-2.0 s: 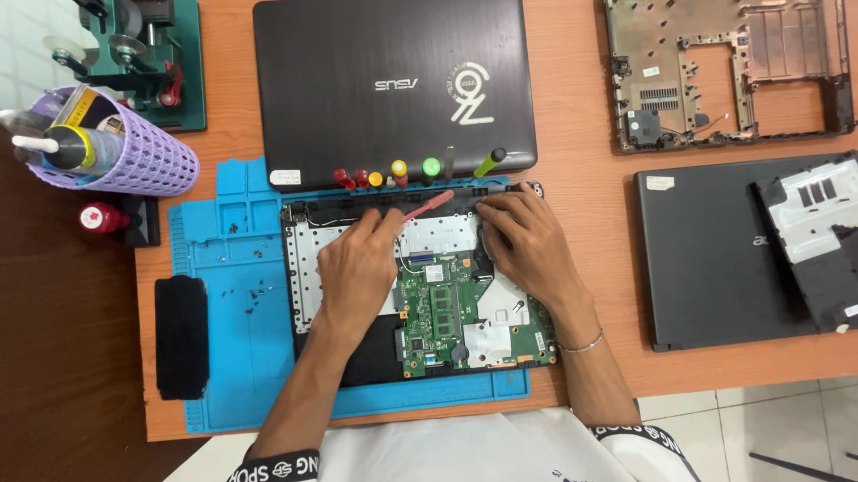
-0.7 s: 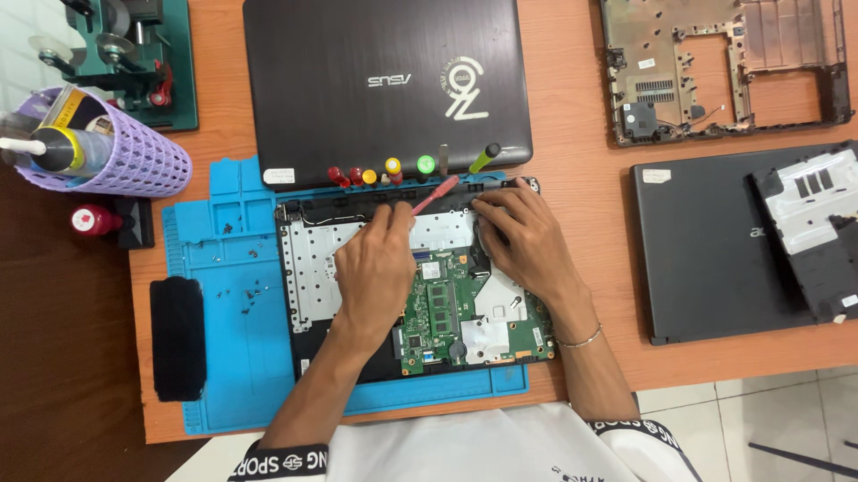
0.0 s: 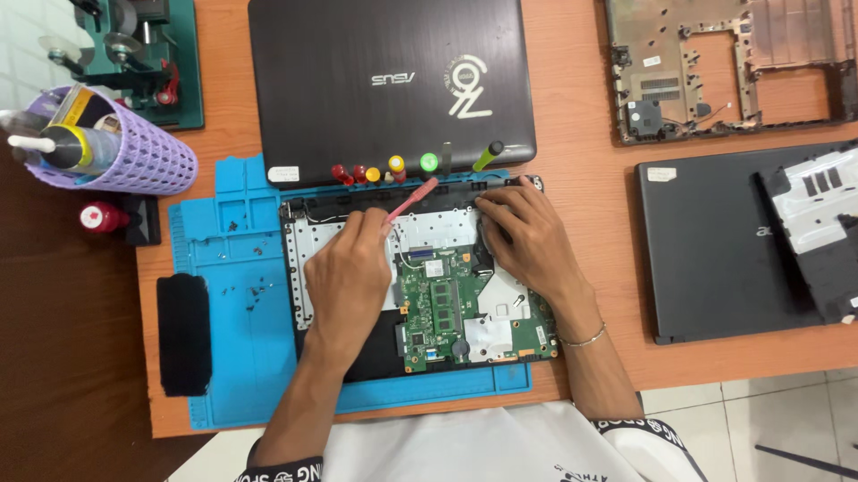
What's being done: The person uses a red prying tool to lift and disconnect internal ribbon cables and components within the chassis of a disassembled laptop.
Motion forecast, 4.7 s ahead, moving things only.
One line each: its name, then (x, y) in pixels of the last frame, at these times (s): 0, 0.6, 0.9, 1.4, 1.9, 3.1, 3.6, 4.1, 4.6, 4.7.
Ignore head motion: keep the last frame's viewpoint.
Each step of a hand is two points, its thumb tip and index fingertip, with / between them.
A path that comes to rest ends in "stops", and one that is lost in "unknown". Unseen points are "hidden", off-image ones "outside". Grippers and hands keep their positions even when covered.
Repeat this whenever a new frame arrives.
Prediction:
pink toothbrush-like prying tool: (393, 216) (408, 224) (407, 221) (417, 221) (424, 221) (400, 215) (394, 218) (412, 221) (390, 213) (395, 217)
left hand: (390, 221)/(382, 223) (398, 226)/(402, 220) (398, 224)/(400, 220) (409, 227)/(409, 227) (418, 225)/(416, 226) (397, 216)/(391, 221) (390, 218)/(384, 225) (405, 225)/(404, 221) (378, 221)/(378, 222) (382, 227)/(381, 227)

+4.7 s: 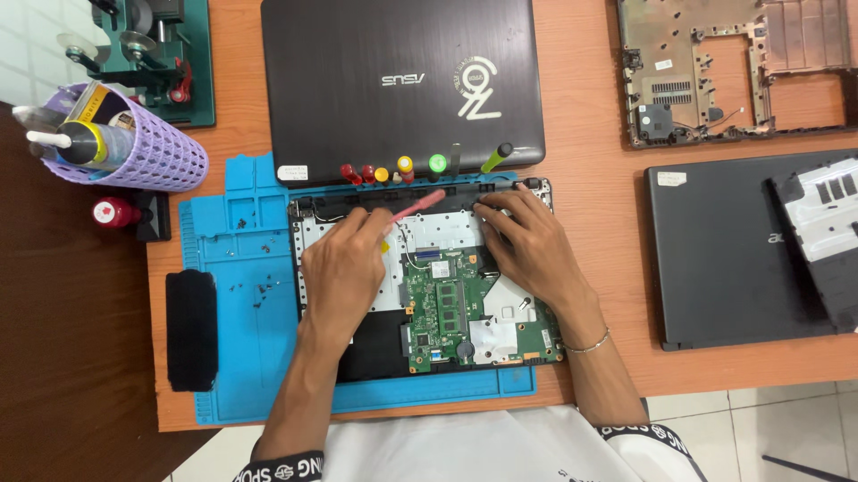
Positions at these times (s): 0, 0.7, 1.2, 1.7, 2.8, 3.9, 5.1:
pink toothbrush-like prying tool: (397, 217) (392, 215) (391, 218) (391, 223) (376, 222) (369, 225) (364, 235)
left hand: (384, 226)/(383, 227) (385, 223)/(381, 221) (388, 221)/(384, 219) (387, 232)/(381, 232) (367, 230)/(367, 223) (361, 239)/(358, 241) (357, 248)/(354, 248)
right hand: (486, 228)/(477, 208) (484, 226)/(477, 205) (482, 225)/(475, 208) (484, 225)/(475, 207) (451, 234)/(442, 210) stops

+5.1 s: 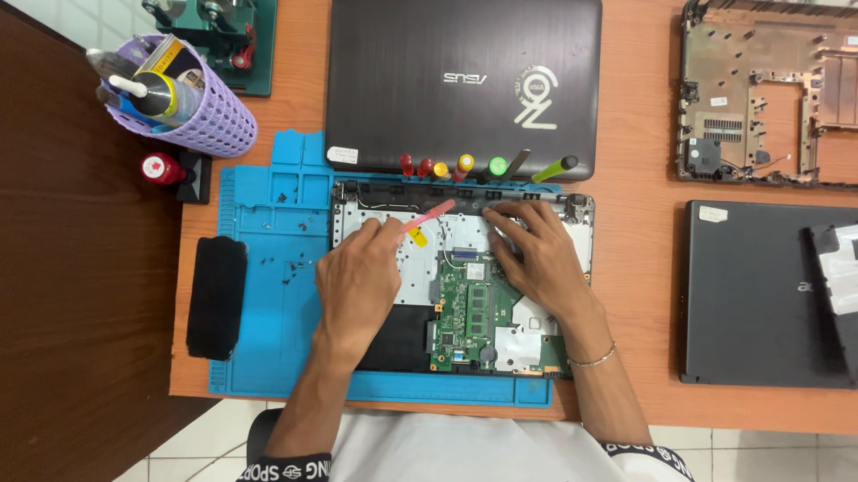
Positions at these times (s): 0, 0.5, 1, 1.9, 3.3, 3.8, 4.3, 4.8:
pink toothbrush-like prying tool: (408, 226) (396, 223) (401, 213) (397, 213) (380, 211) (403, 214) stops
left hand: (399, 238)/(396, 238) (383, 230)/(386, 227) (377, 219)/(394, 213) (373, 226)/(387, 213) (368, 222)/(371, 217) (382, 222)/(395, 213) (382, 216)/(392, 207) (390, 214)/(392, 211)

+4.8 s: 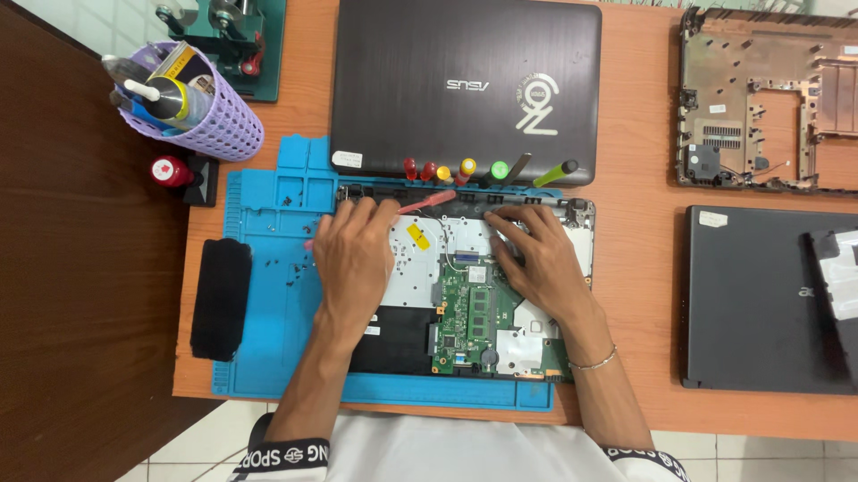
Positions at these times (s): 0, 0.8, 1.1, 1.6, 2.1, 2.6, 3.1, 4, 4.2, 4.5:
pink toothbrush-like prying tool: (404, 210) (397, 218) (408, 219) (402, 215) (383, 219) stops
left hand: (392, 216)/(395, 213) (388, 225)/(389, 222) (397, 226)/(400, 221) (398, 217)/(396, 219) (376, 225)/(373, 220) (376, 226)/(373, 224) (382, 220)/(378, 221) (375, 223)/(372, 225) stops

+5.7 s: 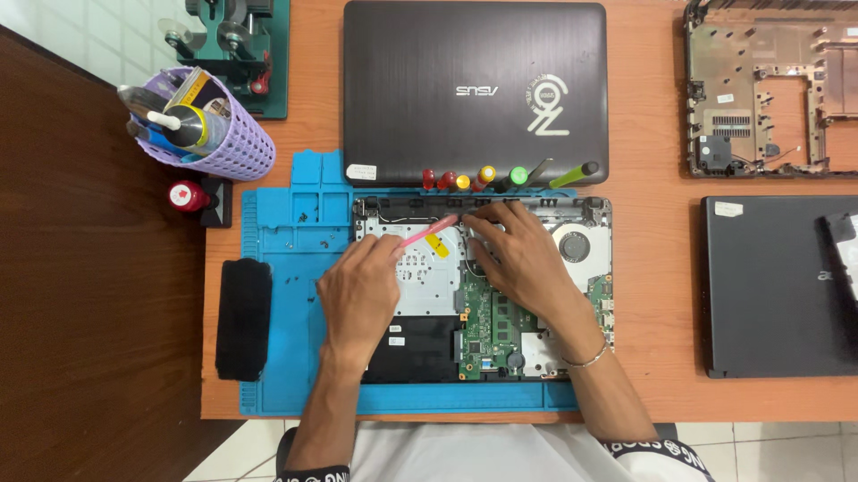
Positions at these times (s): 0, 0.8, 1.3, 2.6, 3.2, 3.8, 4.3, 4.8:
pink toothbrush-like prying tool: (408, 241) (388, 238) (387, 221) (396, 217) (391, 224) (392, 229) (405, 228) (400, 233)
left hand: (404, 242)/(402, 240) (382, 243)/(381, 238) (376, 229)/(377, 223) (387, 227)/(385, 222) (386, 233)/(382, 228) (388, 240)/(383, 241) (401, 236)/(395, 239) (396, 243)/(390, 248)

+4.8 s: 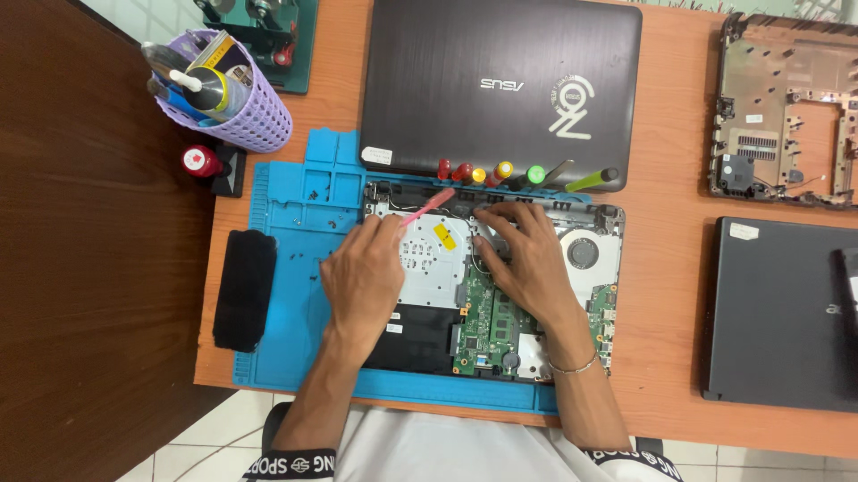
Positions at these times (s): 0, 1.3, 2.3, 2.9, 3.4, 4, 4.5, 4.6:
pink toothbrush-like prying tool: (408, 221) (393, 221) (395, 219) (379, 215) (375, 221) (372, 219) (389, 235) (382, 234)
left hand: (402, 231)/(395, 235) (384, 232)/(380, 233) (387, 227)/(382, 229) (373, 225)/(368, 225) (368, 230)/(363, 231) (367, 231)/(363, 230) (380, 245)/(377, 248) (373, 244)/(370, 242)

